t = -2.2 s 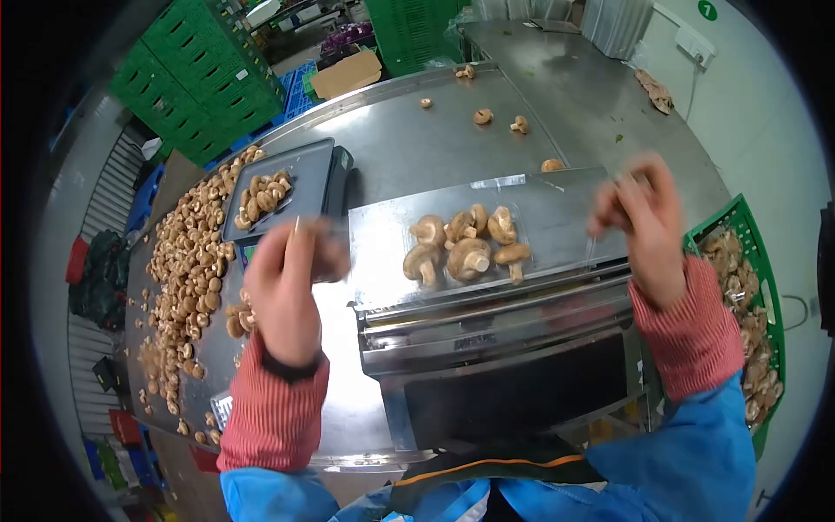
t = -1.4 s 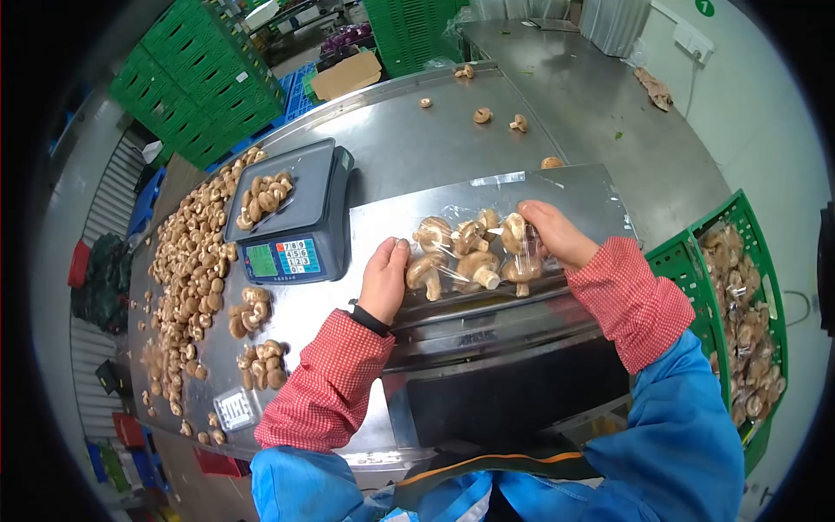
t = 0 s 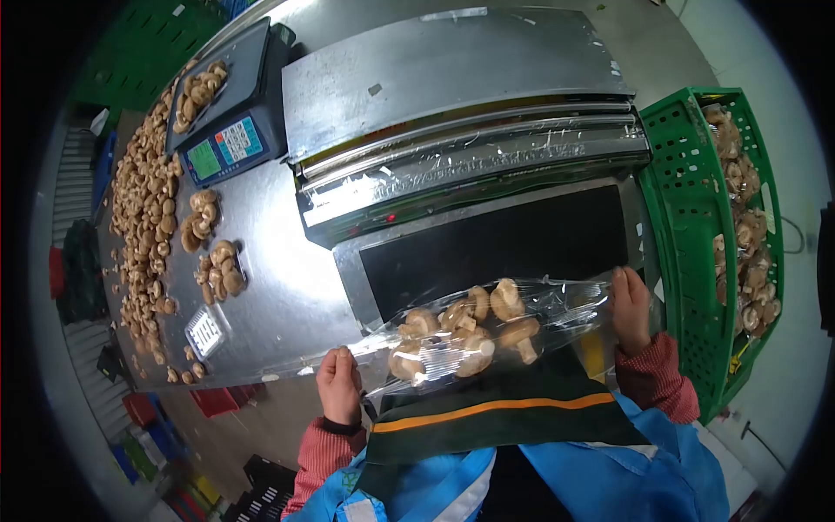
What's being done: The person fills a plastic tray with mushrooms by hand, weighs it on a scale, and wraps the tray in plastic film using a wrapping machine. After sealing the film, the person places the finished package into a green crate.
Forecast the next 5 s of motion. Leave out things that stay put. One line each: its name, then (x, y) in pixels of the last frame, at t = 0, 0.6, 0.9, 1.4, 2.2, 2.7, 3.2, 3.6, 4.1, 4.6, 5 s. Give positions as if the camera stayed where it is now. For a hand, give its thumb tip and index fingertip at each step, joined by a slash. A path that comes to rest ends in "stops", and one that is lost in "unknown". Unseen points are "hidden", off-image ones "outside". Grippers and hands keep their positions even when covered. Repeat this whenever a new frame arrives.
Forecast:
clear plastic tray of mushrooms: (463, 334) (477, 344) (482, 438) (500, 351) (716, 189) hidden hidden hidden hidden hidden hidden
clear plastic tray of mushrooms: (219, 271) (219, 271) (219, 271) (219, 271) (219, 271) (219, 271) (227, 269) (217, 261) (359, 73) (406, 61) (406, 61)
clear plastic wrapping film: (476, 329) (473, 347) (480, 446) (514, 362) (718, 191) hidden hidden hidden hidden hidden hidden
left hand: (343, 349)/(350, 366) (454, 377)/(451, 347) (438, 430)/(453, 401) (452, 344)/(479, 335) (582, 285)/(587, 282) (253, 309)/(265, 299) (204, 285)/(204, 282) (198, 284)/(200, 281) (288, 112)/(290, 108) (296, 140)/(294, 110) (329, 178)/(338, 160)
right hand: (617, 270)/(615, 290) (499, 320)/(487, 321) (426, 436)/(411, 438) (592, 332)/(552, 315) (741, 189)/(728, 182) (571, 175)/(568, 165) (240, 258)/(248, 258) (229, 242)/(236, 242) (431, 44)/(440, 52) (545, 67)/(539, 51) (554, 137)/(554, 131)

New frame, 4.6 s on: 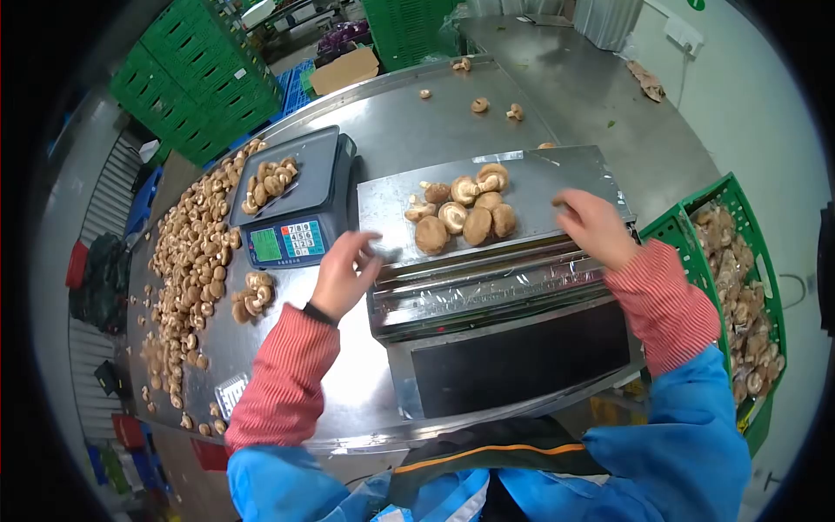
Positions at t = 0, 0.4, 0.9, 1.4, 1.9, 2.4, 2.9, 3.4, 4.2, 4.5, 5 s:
clear plastic tray of mushrooms: (462, 209) (462, 209) (462, 209) (459, 211) (490, 264) (498, 382) (493, 380) (504, 432) (504, 517) (507, 477) (706, 382)
clear plastic wrapping film: (489, 290) (483, 289) (454, 180) (459, 225) (487, 272) (499, 378) (495, 377) (506, 433) (505, 517) (501, 468) (683, 367)
left hand: (376, 263)/(377, 239) (400, 298)/(409, 286) (335, 121)/(347, 123) (401, 192)/(394, 202) (412, 249)/(423, 263) (438, 376)/(437, 381) (402, 391)/(411, 403) (415, 451)/(420, 455) (445, 492)/(444, 489) (451, 484)/(480, 457) (651, 426)/(659, 402)
right hand: (564, 218)/(560, 204) (569, 273)/(569, 270) (541, 91)/(540, 95) (496, 159)/(493, 171) (557, 207)/(535, 221) (576, 334)/(572, 330) (594, 335)/(590, 351) (594, 393)/(593, 399) (458, 484)/(462, 488) (494, 458)/(477, 450) (745, 386)/(739, 368)

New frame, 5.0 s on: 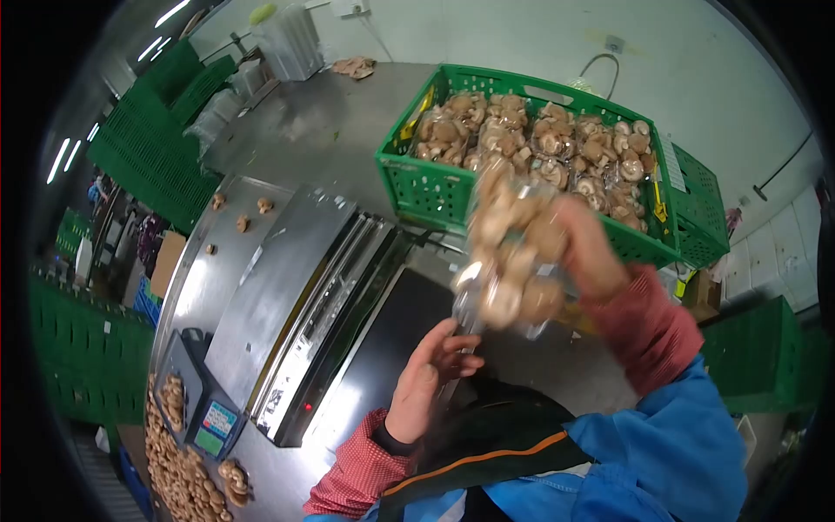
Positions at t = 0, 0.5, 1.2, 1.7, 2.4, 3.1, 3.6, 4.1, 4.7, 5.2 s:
clear plastic tray of mushrooms: (514, 251) (573, 166) (549, 171) hidden hidden hidden hidden hidden hidden hidden
clear plastic tray of mushrooms: (235, 482) (235, 482) (235, 482) (235, 482) (240, 478) (220, 359) (260, 316) (260, 316) (260, 316) (273, 329)
clear plastic wrapping film: (514, 251) (573, 166) (549, 171) hidden hidden hidden hidden hidden hidden hidden
clear plastic wrapping film: hidden hidden hidden hidden hidden hidden (294, 366) (285, 360) (243, 315) (262, 331)
left hand: (428, 366)/(456, 325) (527, 158)/(532, 130) (510, 172)/(513, 131) (280, 427)/(275, 421) (244, 502)/(244, 499) (210, 404)/(212, 402) (234, 390)/(223, 377) (259, 409)/(257, 400) (213, 332)/(215, 330) (229, 353)/(239, 355)
right hand: (560, 206)/(541, 199) (594, 129)/(583, 135) (569, 153)/(581, 166) (289, 384)/(282, 381) (237, 461)/(240, 459) (226, 328)/(231, 324) (288, 276)/(284, 264) (323, 298)/(318, 298) (238, 256)/(244, 253) (258, 278)/(264, 289)

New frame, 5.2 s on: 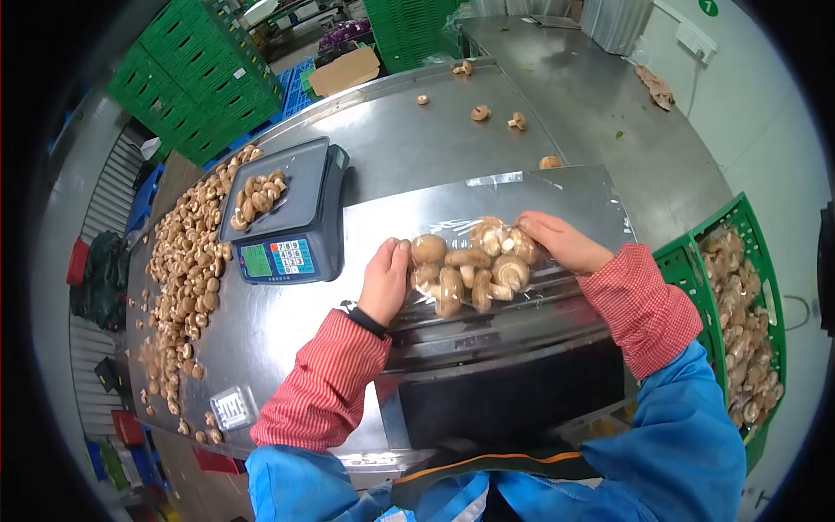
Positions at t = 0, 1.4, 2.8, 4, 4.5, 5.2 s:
clear plastic tray of mushrooms: (470, 266) (470, 455) (506, 470) (735, 407) hidden hidden
clear plastic wrapping film: (470, 266) (482, 456) (516, 480) (740, 411) hidden hidden
left hand: (402, 245)/(407, 254) (371, 450)/(376, 465) (475, 483)/(493, 461) (726, 388)/(750, 368) (360, 295)/(363, 291) (237, 227)/(240, 221)
right hand: (524, 219)/(512, 232) (609, 406)/(607, 423) (578, 481)/(548, 467) (738, 426)/(745, 423) (507, 320)/(505, 310) (291, 185)/(297, 186)

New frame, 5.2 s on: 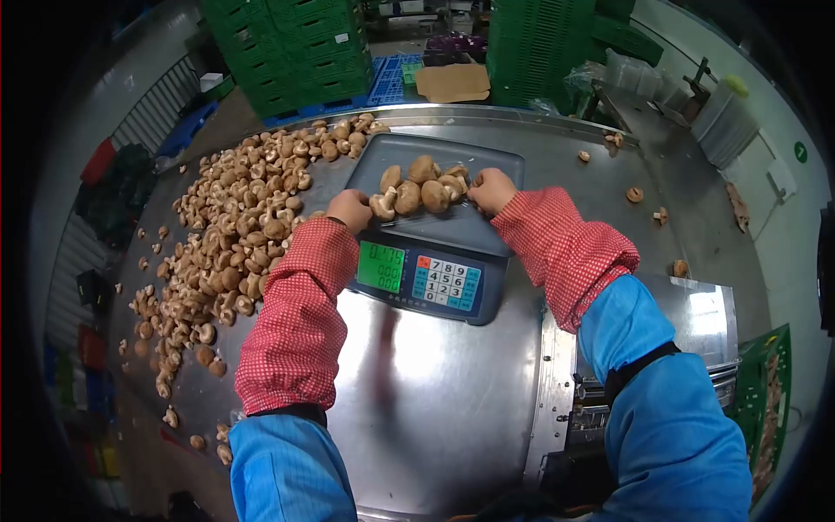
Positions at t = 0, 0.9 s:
clear plastic tray of mushrooms: (420, 189) (674, 330)
left hand: (366, 210)/(367, 204) (643, 352)/(638, 344)
right hand: (469, 192)/(473, 196) (706, 344)/(707, 340)

